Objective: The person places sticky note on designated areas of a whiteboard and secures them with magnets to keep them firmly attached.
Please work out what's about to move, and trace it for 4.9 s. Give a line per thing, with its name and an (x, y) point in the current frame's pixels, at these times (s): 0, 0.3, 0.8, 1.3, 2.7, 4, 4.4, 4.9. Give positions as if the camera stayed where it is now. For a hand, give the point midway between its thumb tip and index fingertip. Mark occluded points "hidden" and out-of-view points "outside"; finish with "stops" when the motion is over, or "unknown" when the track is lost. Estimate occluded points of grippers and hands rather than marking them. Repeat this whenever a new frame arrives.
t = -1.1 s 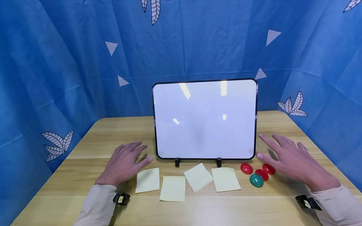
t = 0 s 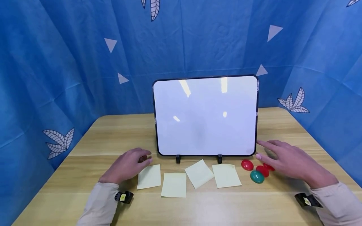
pale yellow sticky note: (149, 177) (149, 177) (149, 177) (149, 177) (149, 170) (156, 159) (159, 155) (165, 157)
left hand: (149, 160) (149, 161) (147, 165) (146, 168) (143, 166) (149, 159) (151, 156) (155, 158)
right hand: (256, 150) (255, 152) (258, 154) (258, 155) (259, 160) (261, 167) stops

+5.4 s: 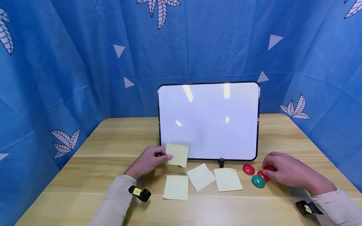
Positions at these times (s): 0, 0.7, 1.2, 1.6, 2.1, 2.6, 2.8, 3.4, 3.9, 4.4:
pale yellow sticky note: (177, 155) (186, 149) (195, 144) (203, 145) (210, 144) (216, 139) (220, 138) (227, 135) (232, 134) (234, 130)
left hand: (165, 160) (175, 156) (184, 151) (191, 151) (198, 150) (204, 146) (208, 145) (215, 143) (220, 140) (225, 135)

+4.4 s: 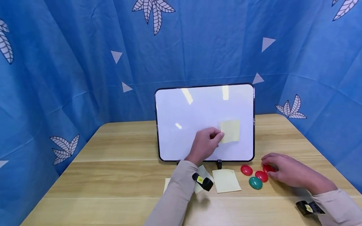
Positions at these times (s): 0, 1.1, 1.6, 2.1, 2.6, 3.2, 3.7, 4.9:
pale yellow sticky note: (230, 131) (237, 123) stops
red round magnet: (269, 169) (269, 169) (269, 169) (267, 162) (261, 141) (254, 126) (249, 116) (245, 115)
left hand: (221, 137) (229, 128) stops
right hand: (262, 172) (263, 172) (264, 173) (261, 162) (258, 142) (250, 127) (245, 117) (242, 116)

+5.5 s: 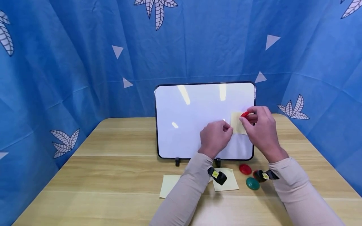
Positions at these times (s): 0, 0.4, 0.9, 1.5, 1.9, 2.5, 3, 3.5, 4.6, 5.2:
left hand: (230, 129) (229, 128) (230, 128) (230, 128) (230, 127) (229, 128) (228, 128) (227, 133) (218, 146) (216, 158)
right hand: (243, 115) (244, 114) (248, 111) (248, 111) (248, 112) (247, 114) (247, 114) (242, 121) (237, 152) (246, 160)

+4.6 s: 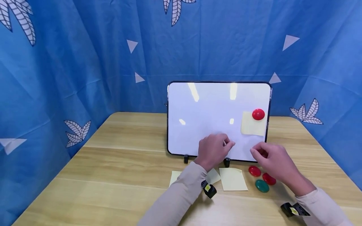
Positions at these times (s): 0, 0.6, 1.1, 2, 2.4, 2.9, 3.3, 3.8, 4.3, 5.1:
pale yellow sticky note: (233, 180) (233, 180) (233, 180) (233, 180) (233, 180) (235, 180) (236, 178) (237, 168) (238, 164) (238, 154)
left hand: (230, 145) (227, 158) (227, 169) (224, 170) (224, 171) (223, 171) (224, 170) (224, 161) (226, 159) (224, 153)
right hand: (249, 153) (258, 161) (255, 166) (254, 170) (255, 172) (254, 172) (254, 174) stops

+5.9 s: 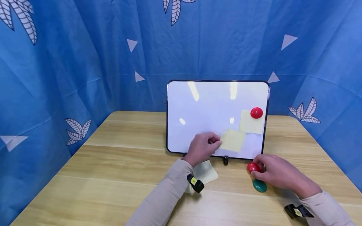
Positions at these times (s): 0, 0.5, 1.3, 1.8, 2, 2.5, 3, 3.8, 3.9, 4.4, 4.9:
pale yellow sticky note: (232, 141) (230, 137) (228, 131) (230, 130) (229, 129) (229, 129) stops
red round magnet: (254, 168) (254, 168) (252, 161) (249, 148) (247, 142) (241, 130) (235, 125) (232, 120) (233, 120) (231, 119) (230, 118)
left hand: (219, 143) (217, 140) (217, 135) (218, 134) (218, 134) (217, 134) (216, 133) stops
right hand: (250, 172) (250, 171) (248, 165) (247, 152) (246, 146) (240, 133) (234, 127) (230, 122) (230, 121) stops

